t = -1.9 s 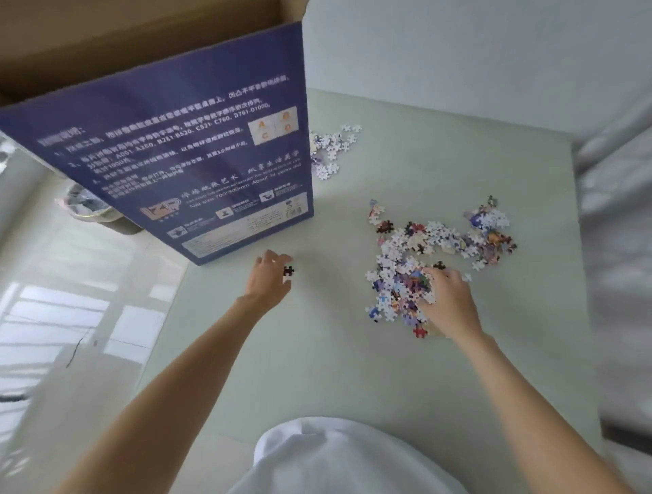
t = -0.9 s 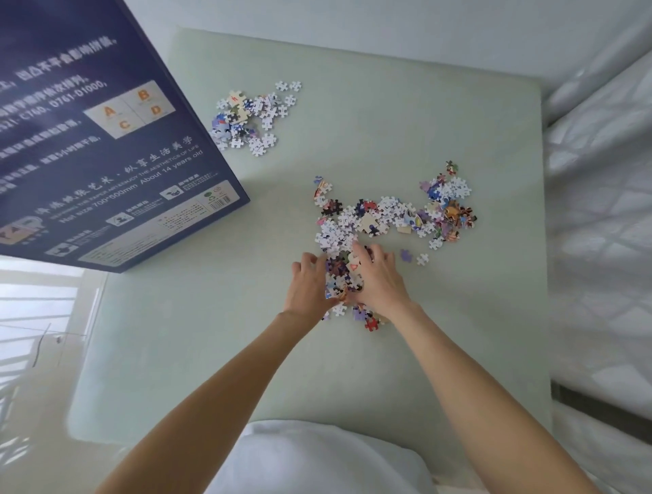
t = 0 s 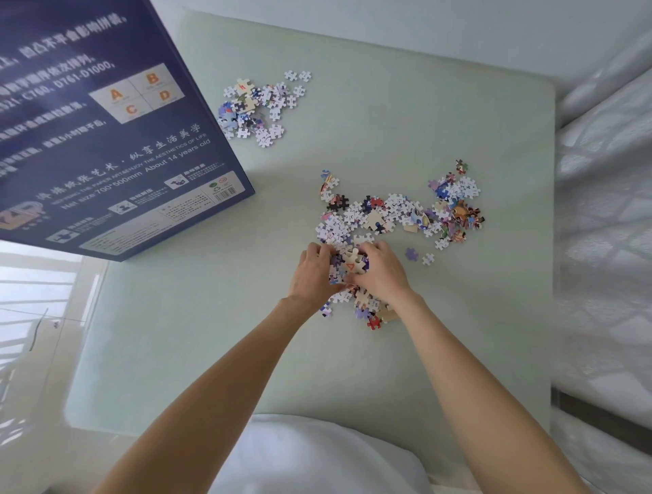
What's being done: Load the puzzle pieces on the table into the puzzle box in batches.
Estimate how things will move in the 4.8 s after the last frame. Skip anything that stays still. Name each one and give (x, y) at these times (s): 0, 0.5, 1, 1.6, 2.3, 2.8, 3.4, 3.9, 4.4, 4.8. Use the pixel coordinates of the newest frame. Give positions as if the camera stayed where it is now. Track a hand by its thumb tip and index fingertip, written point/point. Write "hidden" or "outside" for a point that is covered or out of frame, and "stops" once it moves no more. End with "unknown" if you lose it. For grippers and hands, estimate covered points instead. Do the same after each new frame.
large pile of puzzle pieces: (369, 234) (371, 246) (371, 246) (371, 246) (371, 246) (371, 246) (371, 246) (371, 246) (371, 246) (363, 251)
handful of puzzle pieces: (336, 267) (344, 272) (333, 268) (324, 263) outside outside hidden hidden hidden hidden
handful of puzzle pieces: (357, 262) (389, 258) (393, 260) (388, 255) (289, 38) outside outside hidden hidden hidden
left hand: (349, 283)/(333, 248) (349, 283)/(346, 255) (339, 275)/(339, 264) (333, 269)/(332, 258) outside outside outside outside (198, 151)/(221, 139) (329, 203)/(324, 171)
right hand: (342, 274)/(357, 246) (376, 266)/(390, 247) (387, 264)/(387, 256) (376, 261)/(393, 243) (259, 71)/(264, 31) outside outside outside (283, 163)/(274, 155) (432, 221)/(434, 201)

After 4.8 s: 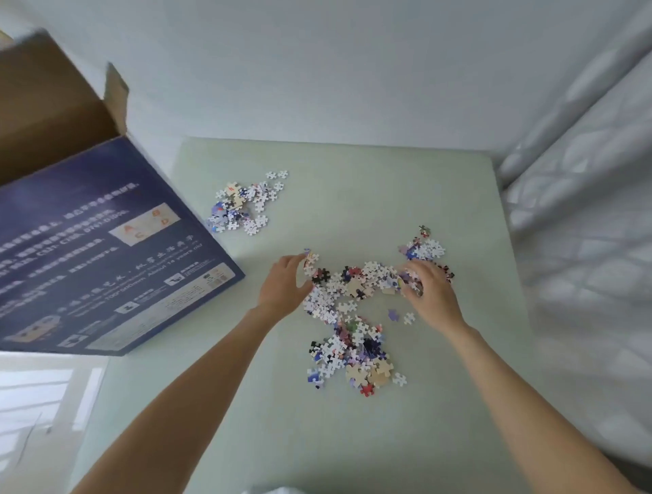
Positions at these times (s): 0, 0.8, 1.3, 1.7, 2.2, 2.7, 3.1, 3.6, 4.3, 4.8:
blue puzzle box: (97, 224) (97, 224) (97, 224) (97, 224) (97, 224) (97, 224) (80, 232) (256, 150) (443, 130) (436, 134)
large pile of puzzle pieces: (351, 316) (351, 333) (348, 343) stops
left hand: (311, 278)/(305, 250) (347, 318)/(336, 274) (309, 243)/(304, 227) (273, 213)/(249, 200) (322, 273)/(333, 265) (268, 328)/(268, 314) (122, 333)/(49, 336) (193, 233)/(170, 234) (373, 176)/(352, 179) (368, 184)/(349, 177)
right hand: (405, 283)/(404, 265) (367, 305)/(372, 277) (357, 252)/(355, 240) (300, 194)/(294, 172) (345, 249)/(324, 234) (314, 296)/(309, 268) (189, 270)/(199, 221) (315, 236)/(339, 199) (478, 206)/(514, 177) (470, 219)/(509, 184)

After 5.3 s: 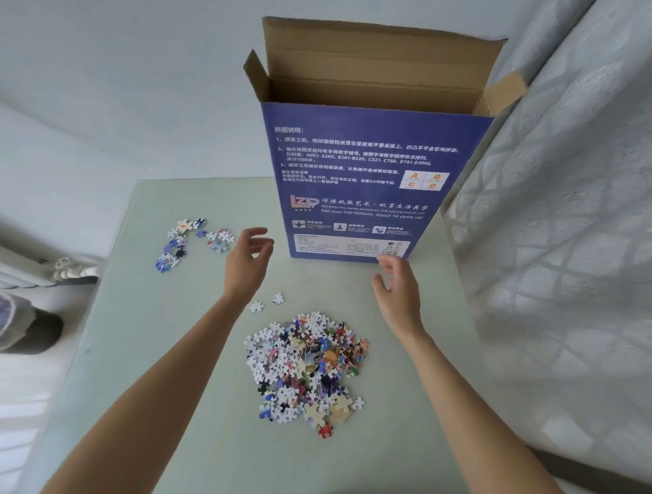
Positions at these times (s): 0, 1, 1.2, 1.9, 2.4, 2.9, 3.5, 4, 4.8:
large pile of puzzle pieces: (306, 369) (306, 369) (306, 369) (311, 383) (309, 386) (304, 402) stops
small pile of puzzle pieces: (188, 241) (196, 230) (212, 255) (257, 382) hidden hidden hidden hidden hidden
handful of puzzle pieces: hidden hidden hidden hidden hidden (292, 371) (276, 367) (277, 355) (339, 85)
handful of puzzle pieces: hidden hidden hidden hidden hidden (319, 369) (331, 357) (338, 355) (397, 67)
left hand: (268, 242)/(266, 230) (195, 234)/(193, 218) (215, 265)/(219, 248) (279, 396)/(254, 347) (301, 414)/(285, 354) (298, 380)/(297, 360) (283, 369)/(281, 360) (293, 359)/(287, 347) (341, 91)/(339, 80)
right hand: (376, 273)/(379, 258) (204, 238)/(205, 220) (224, 268)/(225, 250) (331, 385)/(363, 335) (320, 394)/(333, 350) (309, 379)/(309, 352) (337, 366)/(329, 346) (327, 362)/(328, 345) (388, 79)/(381, 56)

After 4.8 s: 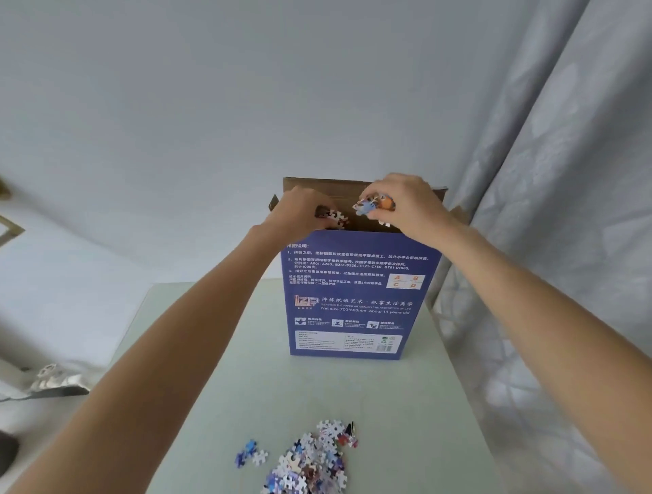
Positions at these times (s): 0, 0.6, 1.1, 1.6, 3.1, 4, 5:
handful of puzzle pieces: (374, 206) (361, 217) hidden hidden hidden hidden hidden
handful of puzzle pieces: hidden hidden hidden hidden (277, 466) (300, 336) (334, 210)
handful of puzzle pieces: hidden hidden hidden hidden (330, 455) (390, 209) hidden
left hand: (336, 220)/(334, 212) (336, 210)/(335, 214) (323, 223)/(327, 217) (268, 431)/(248, 400) (287, 479)/(282, 462) (316, 349)/(306, 336) (348, 224)/(332, 210)
right hand: (368, 213)/(362, 199) (355, 225)/(358, 217) (359, 216)/(351, 214) (329, 427)/(335, 395) (328, 463)/(329, 446) (381, 217)/(383, 199) (380, 221)/(378, 215)

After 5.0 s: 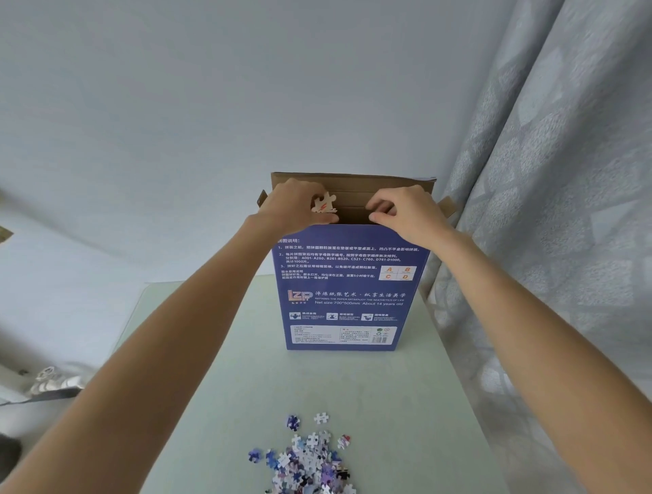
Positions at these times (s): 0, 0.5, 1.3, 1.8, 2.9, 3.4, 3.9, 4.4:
large pile of puzzle pieces: (309, 466) (309, 466) (309, 466) outside (298, 485) stops
handful of puzzle pieces: hidden hidden hidden hidden (289, 481) (293, 395) (330, 187) (323, 215)
handful of puzzle pieces: hidden hidden hidden hidden (334, 468) (354, 418) (378, 194) (360, 203)
left hand: (338, 217)/(321, 204) (324, 209)/(319, 216) (269, 426)/(266, 395) outside/(294, 450) (288, 487)/(291, 467) (296, 400)/(300, 383) (317, 191)/(330, 177) (318, 216)/(320, 209)
right hand: (369, 213)/(368, 208) (364, 213)/(357, 210) (317, 389)/(317, 360) outside/(311, 454) (334, 472)/(329, 452) (345, 420)/(339, 398) (368, 195)/(370, 175) (359, 205)/(345, 190)

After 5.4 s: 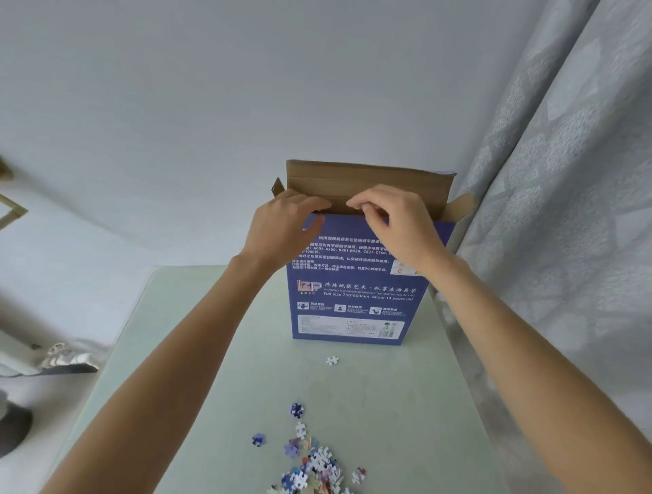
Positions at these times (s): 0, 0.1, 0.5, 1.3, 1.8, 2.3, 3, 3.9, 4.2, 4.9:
large pile of puzzle pieces: (314, 471) (314, 471) (314, 471) outside outside outside outside stops
handful of puzzle pieces: hidden hidden hidden hidden outside outside (282, 481) (303, 315) (331, 178) (321, 197)
handful of puzzle pieces: hidden hidden hidden hidden outside outside (337, 473) (368, 321) (391, 180) (367, 195)
left hand: (319, 213)/(325, 203) (317, 234)/(319, 223) (288, 386)/(286, 358) outside/(304, 461) outside/(303, 471) outside/(300, 484) outside/(285, 472) (313, 327)/(309, 310) (337, 186)/(334, 167) (325, 207)/(324, 197)
right hand: (368, 200)/(350, 201) (364, 244)/(350, 243) (338, 378)/(331, 356) outside/(329, 461) outside/(317, 457) outside/(309, 476) (336, 481)/(326, 448) (366, 327)/(344, 296) (389, 189)/(372, 157) (364, 206)/(345, 181)

